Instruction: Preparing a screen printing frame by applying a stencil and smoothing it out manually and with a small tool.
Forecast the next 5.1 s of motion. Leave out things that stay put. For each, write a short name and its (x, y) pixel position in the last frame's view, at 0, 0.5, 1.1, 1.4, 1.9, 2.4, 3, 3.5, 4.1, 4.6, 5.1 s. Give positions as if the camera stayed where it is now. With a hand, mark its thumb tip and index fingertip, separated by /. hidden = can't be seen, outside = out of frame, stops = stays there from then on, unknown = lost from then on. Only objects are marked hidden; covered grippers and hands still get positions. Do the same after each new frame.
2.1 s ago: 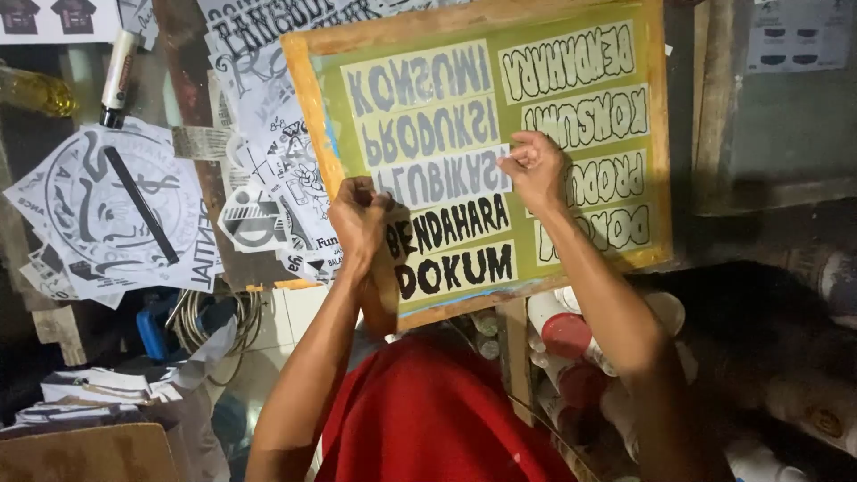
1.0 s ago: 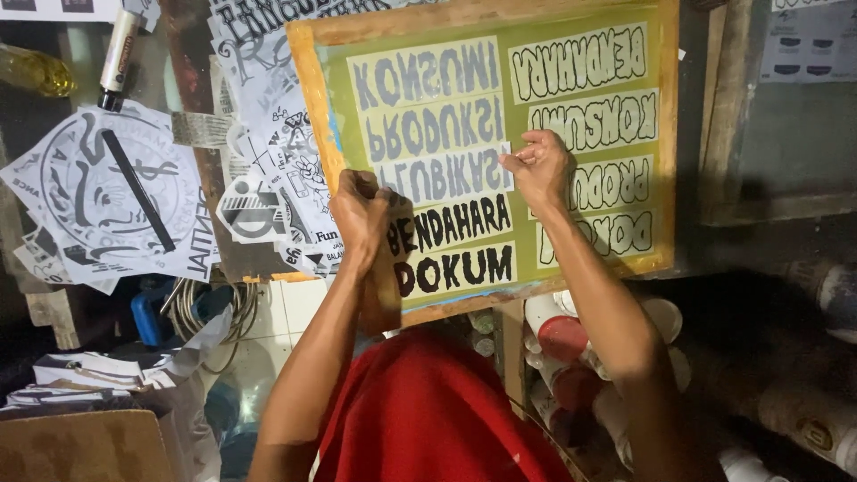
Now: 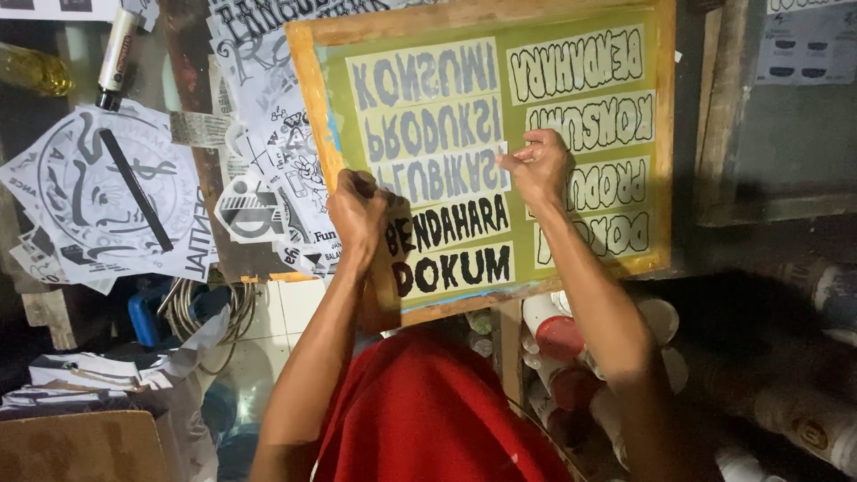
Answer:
left hand: (385, 193)/(374, 187) (357, 208)/(346, 177) (400, 175)/(384, 139) (403, 177)/(384, 140) (403, 217)/(387, 178) (422, 288)/(406, 241) (389, 282)/(384, 249) (411, 258)/(410, 231) (389, 268)/(392, 239) stops
right hand: (500, 155)/(531, 134) (494, 182)/(498, 171) (462, 173)/(481, 136) (465, 170)/(485, 132) (482, 209)/(496, 173) (470, 247)/(458, 244) (465, 251)/(463, 249) (468, 252)/(456, 250) (457, 248)/(455, 248) (462, 249)/(460, 247) (455, 251)/(449, 250)

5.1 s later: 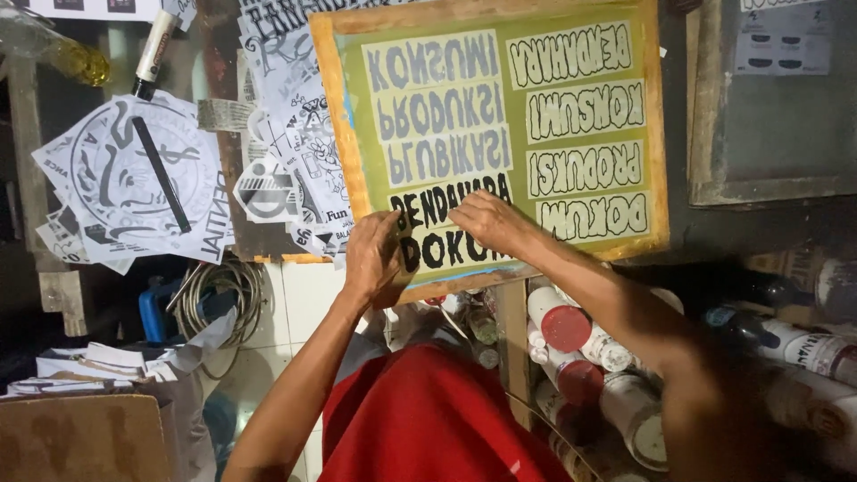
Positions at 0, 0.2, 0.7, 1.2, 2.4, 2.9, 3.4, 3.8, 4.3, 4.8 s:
left hand: (393, 243)/(399, 214) (391, 241)/(397, 216) (401, 215)/(418, 190) (403, 211)/(392, 189) (365, 227)/(345, 204) (386, 265)/(389, 235) (421, 237)/(403, 210) (416, 248)/(401, 236) (409, 251)/(392, 238) (294, 266)/(281, 255)
right hand: (461, 221)/(455, 220) (458, 220)/(455, 221) (471, 206)/(465, 202) (509, 197)/(520, 169) (466, 260)/(459, 261) (459, 269)/(455, 263) (519, 232)/(520, 201) (508, 229)/(526, 203) (509, 224)/(531, 197) (549, 239)/(556, 229)

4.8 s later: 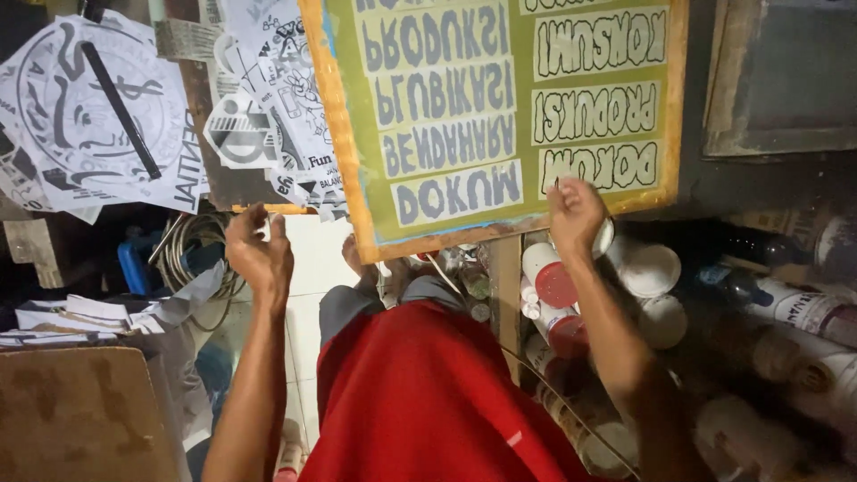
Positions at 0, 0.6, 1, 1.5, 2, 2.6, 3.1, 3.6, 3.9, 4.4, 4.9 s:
left hand: (276, 219)/(261, 206) (415, 210)/(414, 194) (414, 214)/(415, 197) (302, 215)/(288, 198) (413, 215)/(408, 196) (413, 216)/(410, 196) (399, 193)/(398, 169) (401, 161)/(397, 146) (403, 165)/(399, 150) (365, 154)/(368, 139) (376, 159)/(376, 148)
right hand: (551, 192)/(559, 182) (509, 183)/(513, 179) (509, 189)/(514, 185) (549, 203)/(551, 200) (509, 197)/(513, 194) (510, 197)/(514, 195) (519, 182)/(521, 181) (506, 146)/(513, 144) (508, 148)/(516, 144) (524, 146)/(524, 138) (515, 144)/(516, 141)

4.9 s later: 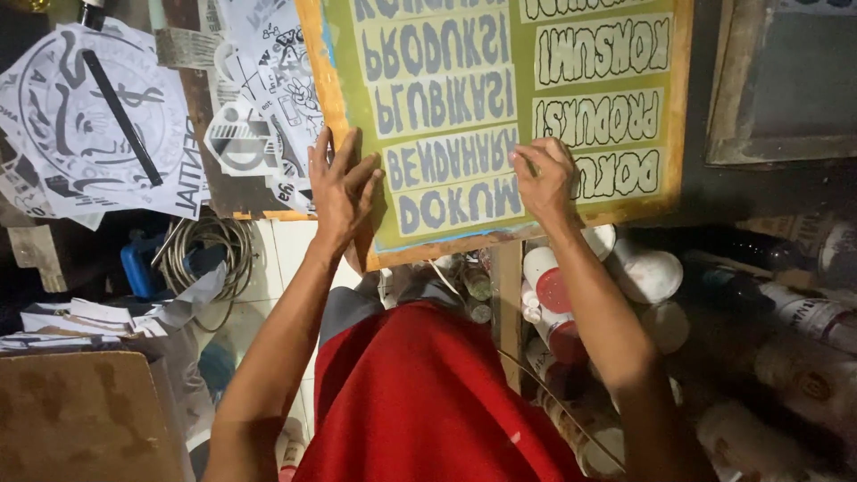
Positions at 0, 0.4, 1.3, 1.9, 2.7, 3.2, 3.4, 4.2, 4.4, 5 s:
left hand: (377, 169)/(376, 158) (391, 119)/(391, 104) (381, 106)/(375, 82) (374, 67)/(367, 31) (371, 35)/outside (375, 22)/outside (375, 21)/outside (246, 78)/(217, 44) (313, 142)/(295, 107) (401, 45)/outside
right hand: (516, 154)/(517, 151) (506, 105)/(511, 99) (518, 93)/(521, 94) (500, 61)/(507, 48) (491, 10)/(494, 6) outside outside (571, 67)/(598, 35) (567, 141)/(598, 116) (463, 38)/outside

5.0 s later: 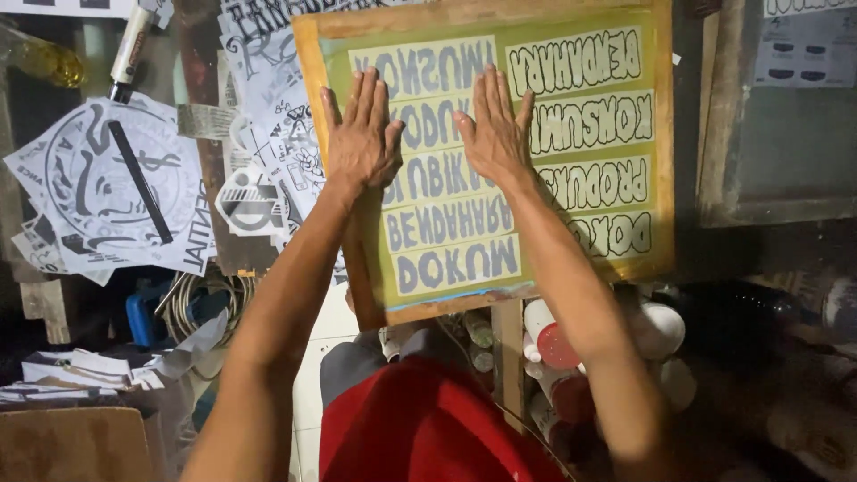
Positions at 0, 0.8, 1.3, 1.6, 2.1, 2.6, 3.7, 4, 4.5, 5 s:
left hand: (402, 120)/(383, 77) (383, 160)/(377, 131) (384, 159)/(379, 129) (388, 201)/(385, 174) (388, 204)/(387, 178) (379, 219)/(375, 196) (403, 279)/(402, 261) (402, 278)/(402, 262) (406, 286)/(405, 269) (238, 228)/(215, 218)
right hand: (459, 112)/(479, 73) (468, 154)/(487, 119) (468, 157)/(487, 119) (475, 196)/(492, 158) (474, 199)/(490, 160) (488, 220)/(506, 183) (501, 266)/(509, 241) (502, 267)/(510, 242) (498, 269)/(507, 243) (527, 274)/(542, 246)

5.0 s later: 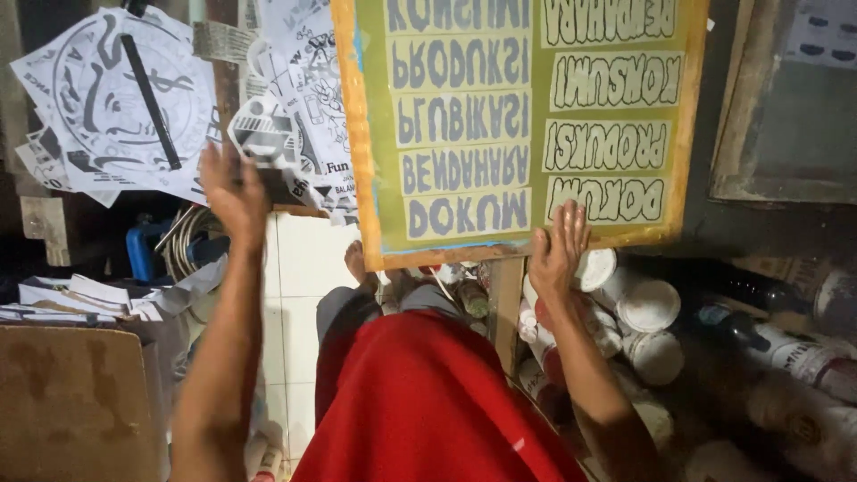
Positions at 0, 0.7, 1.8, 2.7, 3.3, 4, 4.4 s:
thin black smoothing tool: (151, 102) (154, 97) (118, 72) (383, 6) outside (529, 9) (465, 109)
left hand: (254, 160)/(232, 147) (181, 146)/(168, 140) (160, 100)/(122, 84) (382, 81)/(389, 48) (388, 84)/(392, 48) (391, 80)/(395, 45) (356, 118)/(345, 76)
right hand: (537, 231)/(556, 204) (485, 235)/(497, 214) (379, 136)/(379, 117) (389, 60)/(391, 40) (435, 36)/(430, 29) (528, 47)/(528, 39) (461, 142)/(463, 133)

